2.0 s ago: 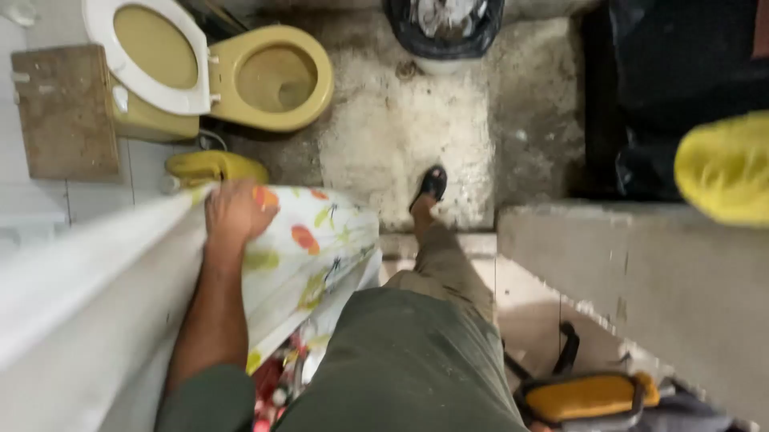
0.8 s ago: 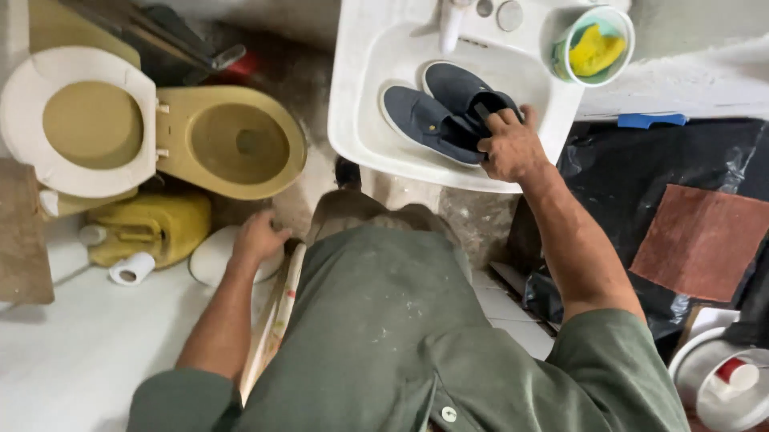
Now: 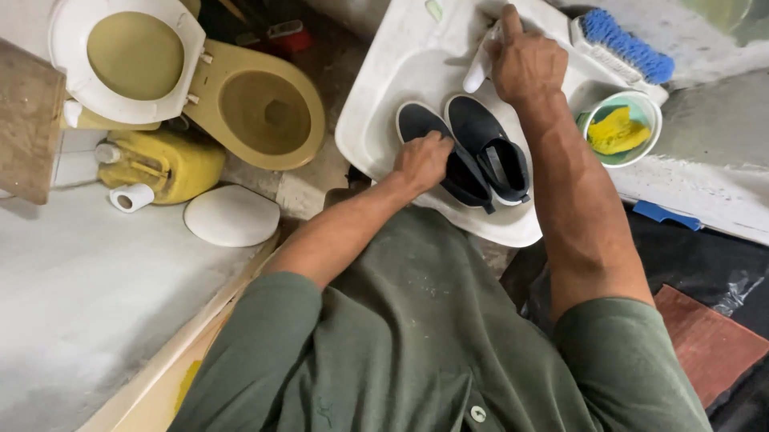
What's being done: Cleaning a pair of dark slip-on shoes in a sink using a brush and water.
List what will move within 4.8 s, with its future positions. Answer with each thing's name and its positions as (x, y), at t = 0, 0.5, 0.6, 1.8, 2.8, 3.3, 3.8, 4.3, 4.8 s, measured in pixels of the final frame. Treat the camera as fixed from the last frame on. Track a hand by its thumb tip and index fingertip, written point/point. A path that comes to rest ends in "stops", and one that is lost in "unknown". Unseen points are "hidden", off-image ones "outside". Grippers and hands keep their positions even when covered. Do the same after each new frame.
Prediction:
dark slip-on shoe with white sole: (445, 156) (408, 59) (410, 50) (391, 79) stops
dark slip-on shoe with white sole: (488, 149) (488, 149) (488, 149) (471, 139) (480, 123) (479, 114) (481, 119) stops
left hand: (437, 154)/(440, 156) (389, 59)/(394, 69) (390, 54)/(395, 61) (459, 150)/(454, 130) (454, 94)/(448, 104) (454, 89)/(448, 102) (454, 91)/(453, 97) (458, 92)/(457, 96) (460, 93)/(457, 97)
right hand: (490, 40)/(509, 23) (496, 45)/(506, 20) (496, 47)/(506, 22) (505, 147)/(506, 139) (491, 51)/(507, 30) (485, 131)/(517, 87) (494, 139)/(515, 118) stops

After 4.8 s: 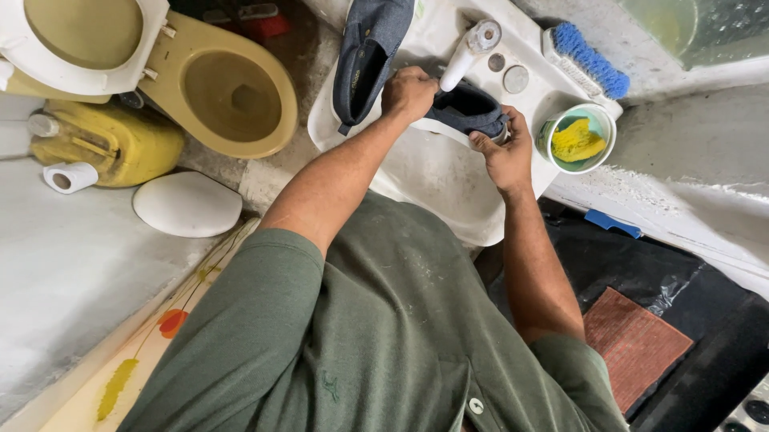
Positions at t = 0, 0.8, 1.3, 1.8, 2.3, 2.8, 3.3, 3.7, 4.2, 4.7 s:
dark slip-on shoe with white sole: (459, 110) (458, 118) (451, 146) (440, 126) (449, 142) (455, 141) (454, 121) stops
left hand: (437, 83)/(433, 87) (439, 93)/(436, 99) (433, 149)/(432, 142) (418, 132)/(416, 128) (417, 127)/(403, 108) (416, 109)/(409, 96) (413, 96)/(396, 88) (409, 96)/(391, 89) (401, 110)/(389, 108) (401, 110)/(393, 112)
right hand: (471, 133)/(494, 112) (482, 126)/(497, 125) (466, 186)/(494, 170) (455, 166)/(485, 144) (482, 169)/(482, 162) (515, 151)/(480, 153) (477, 131)/(475, 137) (469, 126)/(471, 130) (468, 137)/(486, 118) (473, 138)/(497, 108)

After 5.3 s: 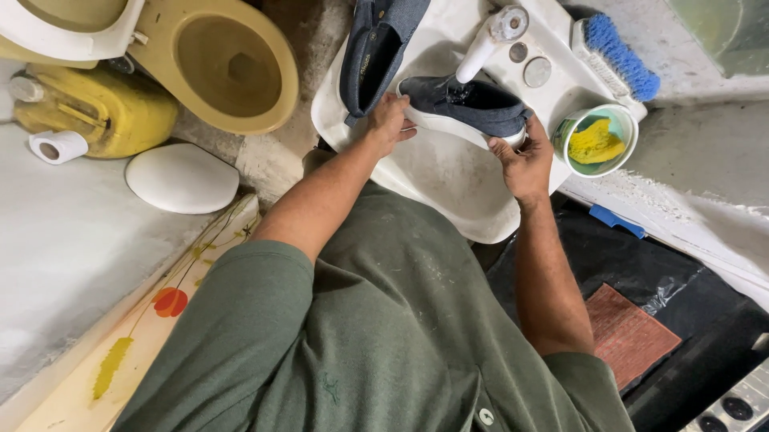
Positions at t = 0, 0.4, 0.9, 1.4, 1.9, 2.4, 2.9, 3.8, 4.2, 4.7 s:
dark slip-on shoe with white sole: (465, 109) (466, 124) (451, 144) (442, 143) (430, 142) (444, 134) (452, 112) (466, 126) (459, 127) (468, 112)
left hand: (406, 95)/(402, 97) (415, 108)/(388, 101) (437, 172)/(409, 122) (440, 203)/(420, 153) (425, 221)/(412, 162) (440, 192)/(439, 133) (423, 136)/(432, 84) (422, 70)/(420, 69) (423, 80)/(418, 88) (417, 75)/(420, 77)
right hand: (487, 132)/(518, 97) (497, 153)/(517, 129) (487, 140)/(481, 136) (454, 108)/(467, 93) (447, 99)/(452, 74) (457, 97)/(455, 78) (477, 120)/(480, 111) (484, 180)/(506, 176) (475, 169)/(503, 159) (483, 153)/(511, 142)

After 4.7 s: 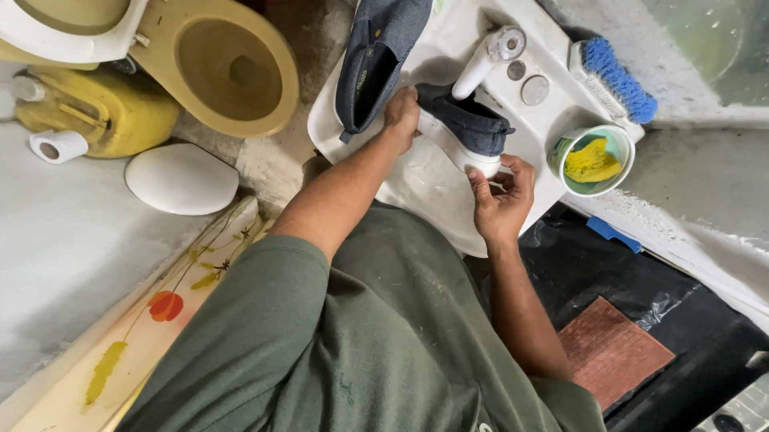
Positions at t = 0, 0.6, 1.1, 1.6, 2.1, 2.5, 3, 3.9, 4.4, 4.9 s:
dark slip-on shoe with white sole: (463, 126) (459, 127) (456, 128) (458, 130) (467, 137) (458, 148) (456, 153) (450, 132) (449, 123) (452, 123)
left hand: (414, 87)/(417, 88) (412, 87)/(412, 86) (410, 91)/(408, 87) (414, 92)/(412, 86) (432, 89)/(420, 83) (429, 104)/(421, 90) (424, 125)/(419, 105) (413, 107)/(411, 95) (405, 108)/(408, 108) (408, 98)/(413, 99)
right hand: (476, 169)/(503, 159) (466, 174)/(496, 164) (464, 177)/(494, 165) (466, 181)/(494, 169) (467, 180)/(496, 175) (454, 196)/(482, 190) (455, 220)/(486, 202) (478, 195)/(491, 176) (480, 178)/(491, 148) (466, 171)/(490, 133)

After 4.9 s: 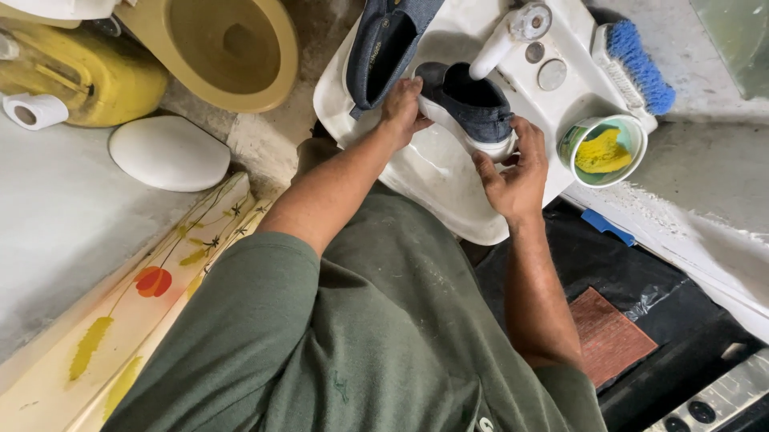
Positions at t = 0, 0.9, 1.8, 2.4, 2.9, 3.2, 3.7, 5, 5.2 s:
dark slip-on shoe with white sole: (465, 107) (465, 108) (474, 121) (482, 144) (444, 144) (445, 133) (446, 135) (438, 120) (440, 123)
left hand: (418, 78)/(422, 80) (420, 81)/(425, 83) (430, 85)/(431, 90) (437, 107)/(421, 110) (445, 184)/(412, 137) (456, 204)/(448, 155) (437, 219)/(461, 190) (449, 189)/(428, 135) (444, 195)/(427, 142)
right hand: (479, 157)/(507, 119) (475, 157)/(503, 123) (469, 160)/(516, 135) (506, 183)/(540, 158) (484, 104)/(469, 102) (461, 76)/(454, 68) (460, 87)/(458, 63) (452, 93)/(451, 70) (453, 97)/(457, 71)

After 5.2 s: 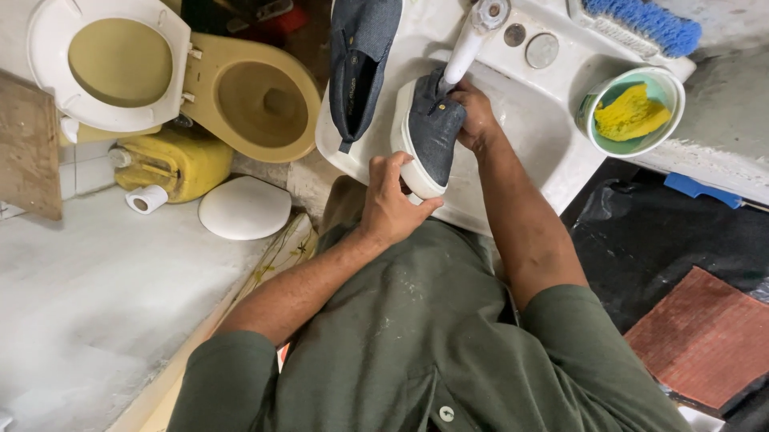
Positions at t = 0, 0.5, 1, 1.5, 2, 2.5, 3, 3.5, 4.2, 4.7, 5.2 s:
dark slip-on shoe with white sole: (428, 132) (457, 145) (464, 124) (444, 114) (445, 110) (443, 113) (444, 111) (445, 115) (494, 154) (479, 171) (448, 175)
left hand: (439, 202)/(406, 156) (401, 149)/(398, 138) (405, 78)/(414, 93) (410, 76)/(412, 94) (410, 75)/(411, 92) (410, 74)/(409, 91) (412, 74)/(411, 92) (415, 79)/(416, 95) (444, 108)/(439, 120) (474, 223)/(432, 159) (507, 222)/(530, 200)
right hand: (443, 102)/(443, 75) (517, 138)/(524, 127) (457, 169)/(524, 133) (419, 151)/(474, 103) (417, 152)/(471, 103) (420, 150)/(473, 104) (421, 150)/(472, 102) (421, 158)/(471, 107) (516, 194)/(549, 158) (518, 143)/(506, 148) (473, 174)/(465, 164)

